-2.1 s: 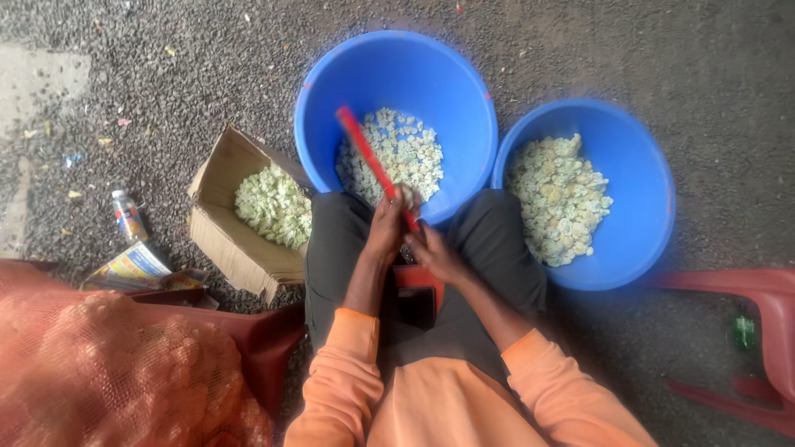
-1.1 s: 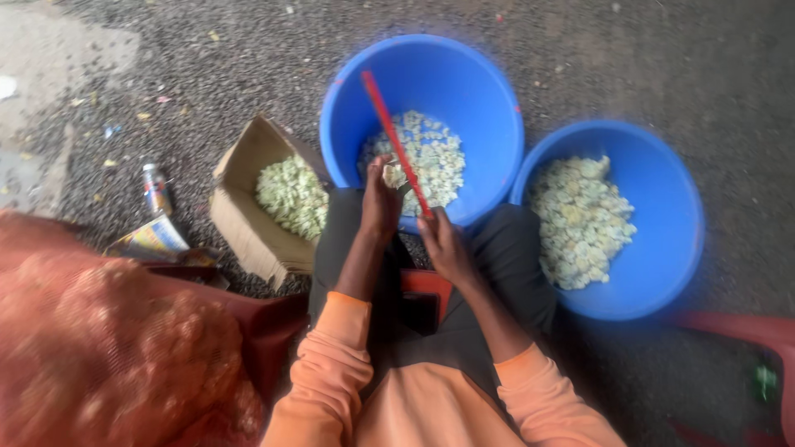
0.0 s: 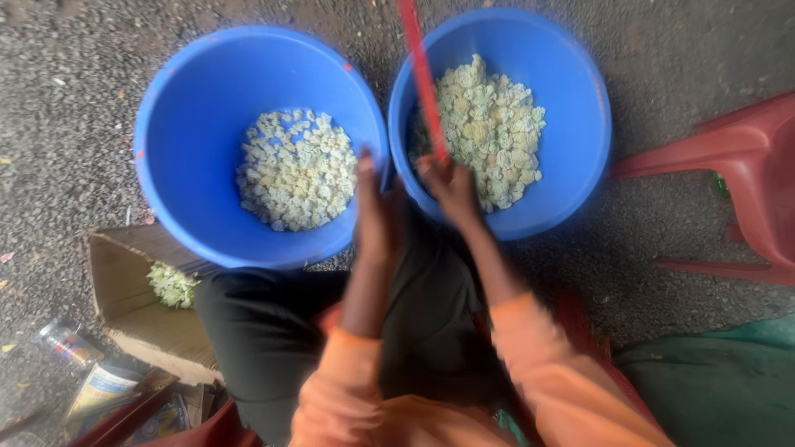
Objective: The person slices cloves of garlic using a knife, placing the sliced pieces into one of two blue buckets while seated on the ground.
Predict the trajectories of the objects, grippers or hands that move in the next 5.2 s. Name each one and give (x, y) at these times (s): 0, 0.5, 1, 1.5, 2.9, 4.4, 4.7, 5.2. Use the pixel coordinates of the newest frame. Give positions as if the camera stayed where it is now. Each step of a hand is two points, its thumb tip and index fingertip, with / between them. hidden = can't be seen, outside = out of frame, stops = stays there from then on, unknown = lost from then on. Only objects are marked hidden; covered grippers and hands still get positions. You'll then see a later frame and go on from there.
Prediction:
long red knife: (425, 87) (436, 103) (464, 132) (263, 194) (264, 198) (261, 179) (477, 95) (495, 80)
cauliflower floret: hidden hidden (437, 162) (266, 237) hidden (250, 240) hidden hidden
left hand: (357, 172)/(362, 155) (402, 167)/(404, 167) (434, 157)/(436, 149) (238, 237)/(257, 221) (134, 303)/(137, 299) (209, 246)/(221, 230) (339, 177)/(344, 159) (439, 158)/(438, 159)
right hand: (423, 170)/(422, 166) (409, 146)/(418, 133) (434, 182)/(436, 164) (316, 259)/(320, 258) (300, 266)/(296, 272) (303, 251)/(301, 251) (445, 170)/(441, 163) (466, 125)/(491, 112)

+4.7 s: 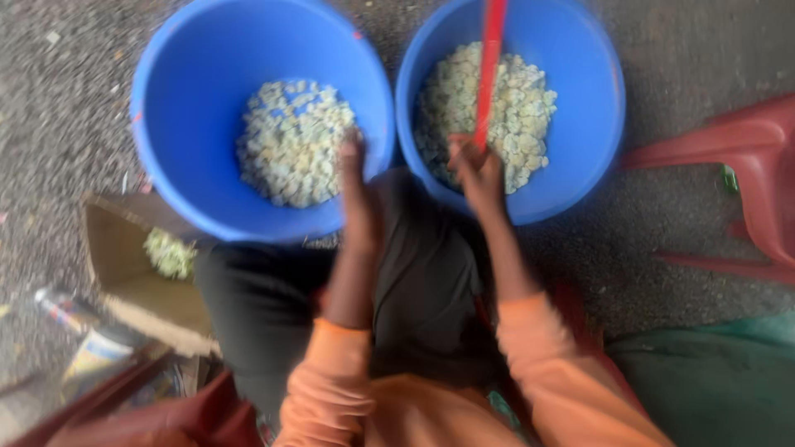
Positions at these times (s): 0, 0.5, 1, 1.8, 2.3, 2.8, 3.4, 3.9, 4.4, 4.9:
long red knife: (489, 72) (510, 57) (498, 55) (364, 118) (286, 185) (253, 212) (278, 190) (273, 203) (243, 179) (249, 176)
cauliflower floret: hidden hidden (476, 99) (323, 173) (286, 214) (279, 218) (239, 223) (167, 247) (260, 193) (257, 198)
left hand: (342, 156)/(350, 137) (448, 138)/(446, 139) (456, 137)/(459, 139) (311, 174)/(317, 156) (254, 213)/(280, 196) (249, 219)/(284, 210) (230, 236)/(247, 215) (155, 250)/(157, 247) (239, 194)/(254, 170) (256, 187)/(258, 181)
right hand: (453, 151)/(449, 144) (478, 104)/(504, 91) (469, 106)/(484, 104) (389, 207)/(392, 177) (322, 248)/(324, 234) (312, 255)/(318, 244) (317, 249)/(330, 257) (310, 254)/(311, 258) (294, 225)/(312, 224) (299, 220)/(311, 223)

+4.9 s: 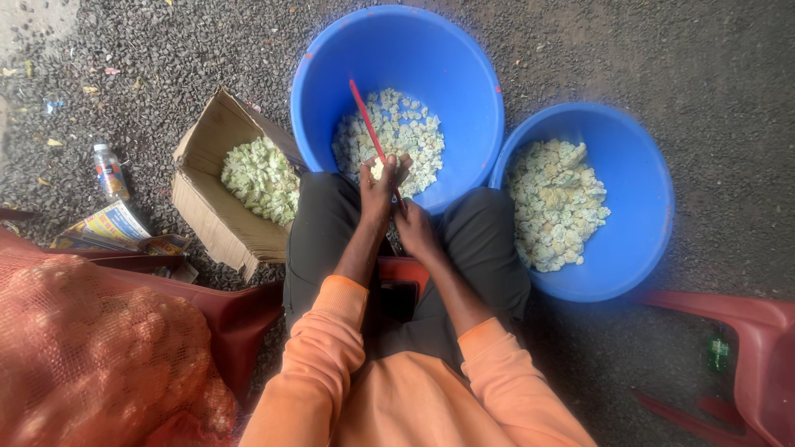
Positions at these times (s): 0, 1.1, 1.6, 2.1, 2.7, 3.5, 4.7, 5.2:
long red knife: (379, 150) (369, 144) (614, 183) (533, 185) (580, 183) (373, 164) (384, 137) (370, 144)
cauliflower floret: hidden hidden hidden hidden (543, 208) (387, 184) (340, 155) (376, 165)
left hand: (389, 160)/(385, 157) (374, 157)/(381, 147) (495, 179)/(491, 184) (525, 192)/(521, 196) (546, 201)/(542, 193) (366, 166)/(379, 165) (332, 148)/(331, 142) (384, 155)/(385, 152)
right hand: (395, 206)/(399, 213) (384, 209)/(383, 221) (563, 208)/(560, 207) (497, 206)/(504, 210) (542, 227)/(563, 221) (402, 225)/(408, 221) (407, 204)/(409, 206) (404, 202)/(414, 203)

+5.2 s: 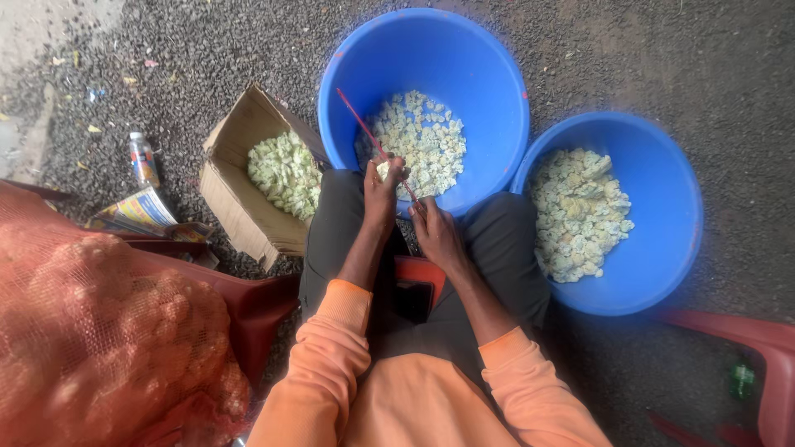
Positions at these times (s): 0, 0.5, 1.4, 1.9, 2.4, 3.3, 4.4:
long red knife: (379, 149) (402, 141) (393, 137) (380, 135) (593, 162) (636, 178) (388, 163)
cauliflower floret: hidden hidden hidden hidden hidden (544, 190) (410, 187)
left hand: (393, 161)/(394, 157) (392, 161)/(398, 150) (384, 162)/(396, 147) (401, 161)/(405, 166) (457, 156)/(446, 142) (549, 171)/(545, 171) (406, 172)/(416, 182)
right hand: (411, 209)/(421, 210) (408, 198)/(411, 209) (407, 200)/(416, 202) (403, 206)/(408, 201) (539, 204)/(535, 201) (546, 194)/(560, 198) (405, 229)/(412, 220)

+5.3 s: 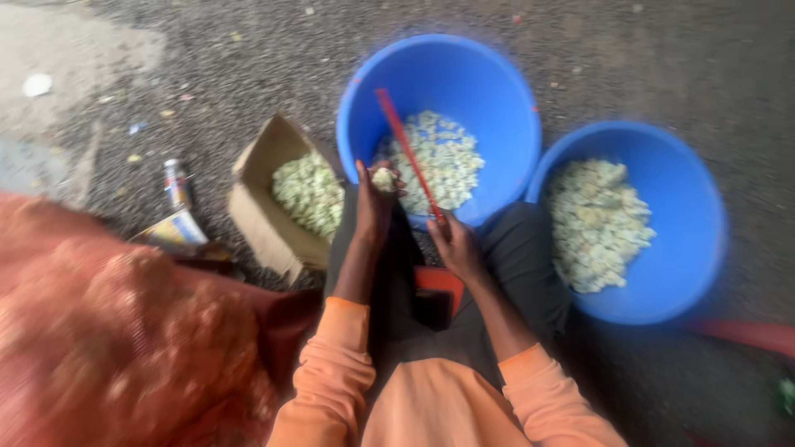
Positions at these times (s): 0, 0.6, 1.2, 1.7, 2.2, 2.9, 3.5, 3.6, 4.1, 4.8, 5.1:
long red knife: (412, 159) (383, 169) (490, 142) (542, 206) (534, 215) (576, 228) (508, 148) (473, 156) (415, 175) (419, 174) (455, 164)
cauliflower floret: (383, 179) (413, 195) (407, 198) hidden hidden hidden hidden hidden hidden hidden hidden
cauliflower floret: hidden hidden hidden hidden hidden hidden (462, 199) (424, 200) (413, 198) (406, 193) (403, 190)
left hand: (356, 166)/(381, 165) (406, 175)/(416, 190) (405, 177)/(385, 171) (542, 204)/(533, 206) (539, 211)/(537, 214) (546, 220)/(542, 214) (457, 199)/(459, 188) (420, 198)/(425, 188) (396, 186)/(410, 184) (429, 186)/(430, 184) (299, 189)/(312, 187)
right hand: (433, 219)/(432, 212) (415, 225)/(423, 223) (480, 222)/(472, 215) (522, 233)/(523, 234) (511, 229)/(510, 235) (525, 246)/(528, 244) (498, 216)/(510, 206) (477, 216)/(485, 211) (433, 228)/(433, 233) (433, 230)/(428, 227) (452, 218)/(439, 222)

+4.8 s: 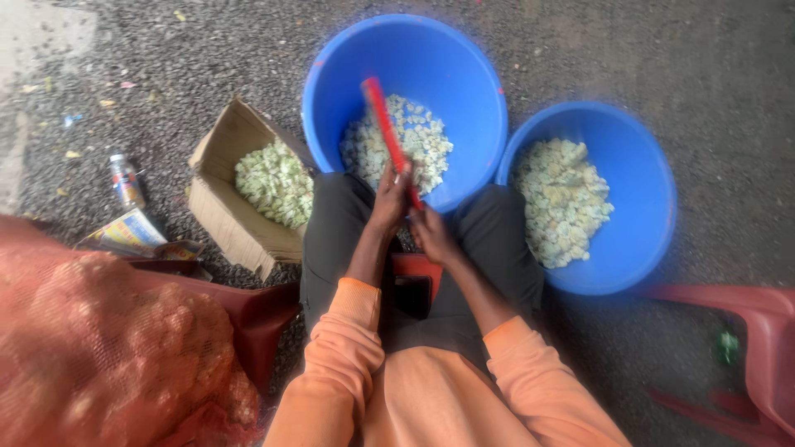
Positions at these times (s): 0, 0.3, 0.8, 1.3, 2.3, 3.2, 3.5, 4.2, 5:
long red knife: (394, 151) (431, 139) (387, 143) (404, 136) (436, 123) (432, 120) (396, 133) (603, 153) (508, 188)
cauliflower floret: (382, 172) (378, 169) (372, 164) (389, 166) (422, 169) (416, 174) (418, 174) hidden hidden
left hand: (406, 164)/(407, 162) (265, 175)/(279, 172) (346, 146)/(363, 146) (390, 151)/(390, 153) (416, 164)/(417, 144) (405, 160)/(418, 156) (399, 152)/(416, 157) (418, 152)/(413, 139) (513, 173)/(514, 180)
right hand: (412, 210)/(406, 207) (431, 196)/(418, 201) (411, 200)/(415, 206) (413, 198)/(419, 199) (424, 184)/(422, 188) (429, 182)/(431, 178) (416, 194)/(425, 195) (546, 197)/(547, 187) (486, 206)/(490, 216)

